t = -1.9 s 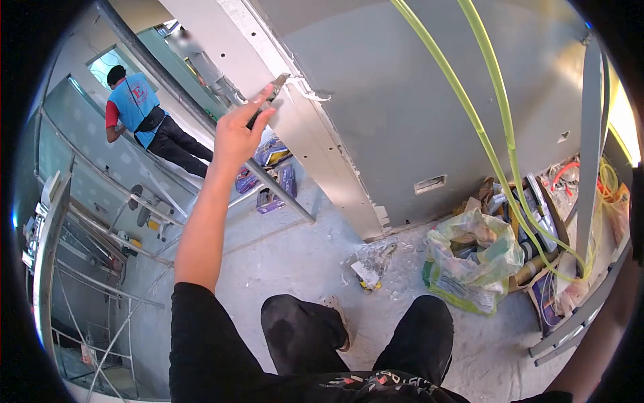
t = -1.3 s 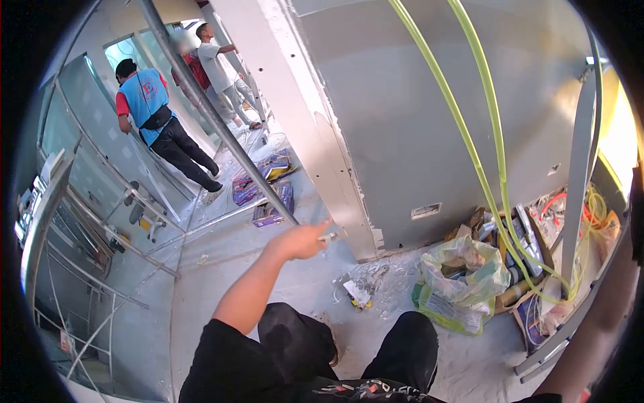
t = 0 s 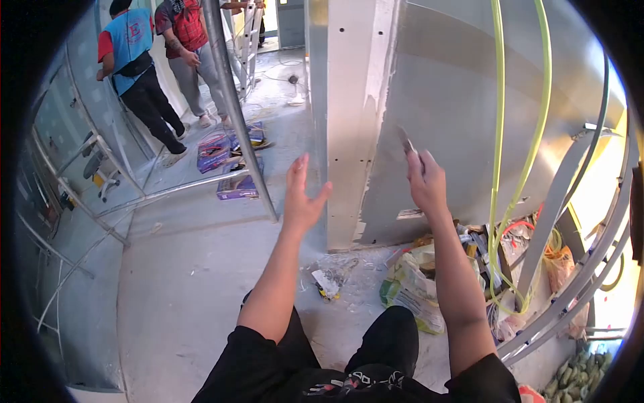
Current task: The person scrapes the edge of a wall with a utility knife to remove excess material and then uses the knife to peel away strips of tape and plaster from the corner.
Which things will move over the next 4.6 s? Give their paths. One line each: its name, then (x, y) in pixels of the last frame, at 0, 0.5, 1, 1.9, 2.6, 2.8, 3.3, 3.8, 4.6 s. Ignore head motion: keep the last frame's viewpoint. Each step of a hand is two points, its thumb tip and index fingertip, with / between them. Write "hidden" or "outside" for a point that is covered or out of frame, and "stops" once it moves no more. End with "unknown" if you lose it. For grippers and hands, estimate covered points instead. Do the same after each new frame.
utility knife: (412, 152) (393, 115) (388, 120) (395, 154) (388, 123) (388, 123) (384, 130) (392, 125) (383, 149)
left hand: (330, 185)/(308, 156) (353, 188)/(324, 158) (349, 186)/(325, 157) (331, 172)/(325, 159) (339, 178)/(325, 158) stops
right hand: (412, 154)/(414, 166) (393, 122)/(402, 130) (387, 125)/(397, 136) (394, 157)/(402, 168) (389, 128)/(400, 136) (389, 129)/(399, 135) (384, 136)/(396, 143) (393, 130)/(405, 139) (381, 152)/(393, 158)

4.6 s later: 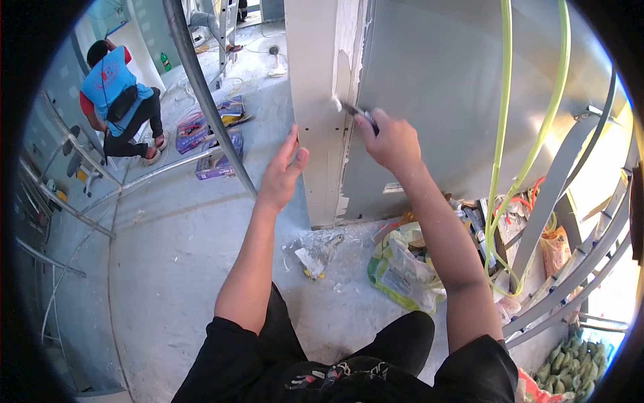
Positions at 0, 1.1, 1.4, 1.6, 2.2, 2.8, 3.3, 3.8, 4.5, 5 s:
utility knife: (361, 115) (373, 96) (383, 89) (379, 58) (373, 75) (374, 60) (370, 91) (381, 73) (365, 148) (383, 61)
right hand: (359, 119)/(374, 126) (370, 104)/(387, 113) (382, 96)/(396, 103) (378, 62)/(399, 71) (371, 80)/(391, 90) (372, 63)/(397, 73) (368, 95)/(390, 102) (380, 77)/(401, 85) (366, 149)/(386, 150) (382, 64)/(406, 75)

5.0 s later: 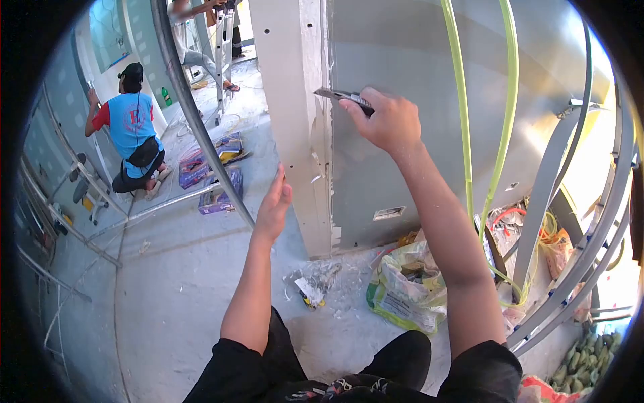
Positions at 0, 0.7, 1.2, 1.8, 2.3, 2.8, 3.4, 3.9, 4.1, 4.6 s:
utility knife: (347, 99) (349, 150) (348, 103) (342, 180) (344, 116) (343, 173) (343, 127) (351, 178) (363, 136) (327, 233)
right hand: (346, 101)/(370, 108) (350, 149)/(369, 152) (346, 108)/(367, 114) (338, 179)/(358, 181) (340, 120)/(362, 130) (341, 173)/(357, 176) (340, 131)/(360, 138) (347, 182)/(364, 187) (360, 141)/(374, 157) (329, 250)/(338, 229)

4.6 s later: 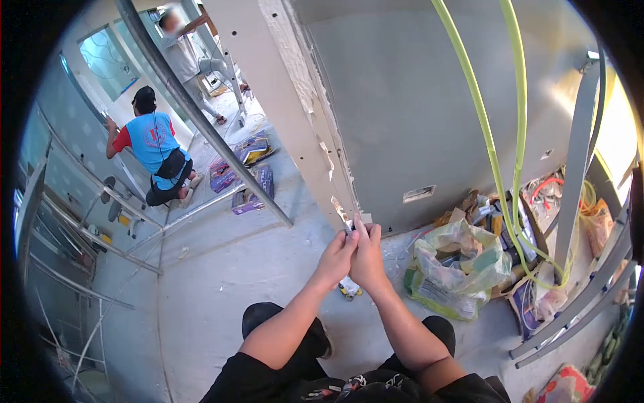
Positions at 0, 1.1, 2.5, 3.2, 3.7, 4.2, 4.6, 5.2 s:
utility knife: (347, 223) (288, 112) (288, 110) (295, 111) (298, 118) (275, 121) (289, 107) (295, 121)
left hand: (359, 235)/(364, 236) (285, 126)/(289, 103) (286, 125)/(290, 100) (293, 129)/(294, 105) (299, 132)/(297, 108) (271, 143)/(278, 119) (283, 122)/(289, 97) (292, 138)/(298, 116)
right hand: (350, 241)/(358, 217) (387, 275)/(393, 267) (389, 267)/(394, 260) (390, 266)/(395, 259) (389, 265)/(394, 260) (396, 264)/(401, 257) stops

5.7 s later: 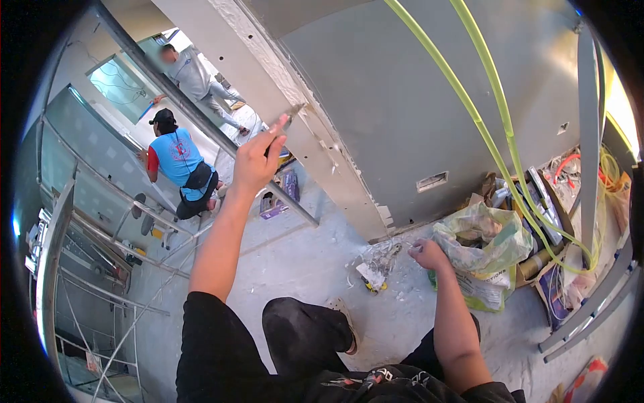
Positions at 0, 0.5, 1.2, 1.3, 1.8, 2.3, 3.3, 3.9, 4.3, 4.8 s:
utility knife: (286, 123) (291, 122) (287, 134) (286, 124) (319, 166) (284, 121) (284, 134) (293, 125) (306, 154) (297, 135)
left hand: (282, 137)/(285, 117) (294, 139)/(292, 118) (286, 151)/(285, 130) (287, 139)/(286, 118) (315, 179)/(316, 163) (284, 136)/(284, 116) (281, 152)/(281, 133) (291, 138)/(293, 119) (308, 169)/(309, 150) (296, 150)/(296, 131)

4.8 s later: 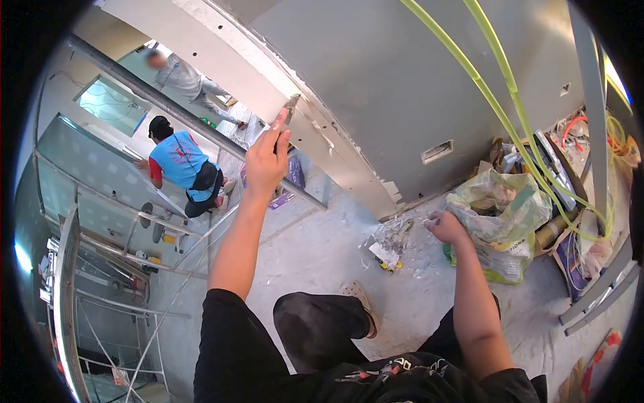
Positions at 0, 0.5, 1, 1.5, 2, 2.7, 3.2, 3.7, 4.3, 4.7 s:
utility knife: (285, 117) (299, 125) (291, 123) (301, 128) (296, 135) (283, 112) (318, 175) (281, 111) (287, 118) (296, 137)
left hand: (286, 133)/(284, 113) (306, 138)/(298, 117) (292, 139)/(289, 121) (307, 138)/(301, 119) (298, 153)/(294, 134) (285, 127)/(282, 106) (318, 186)/(318, 170) (282, 124)/(280, 105) (288, 130)/(288, 111) (296, 152)/(297, 134)

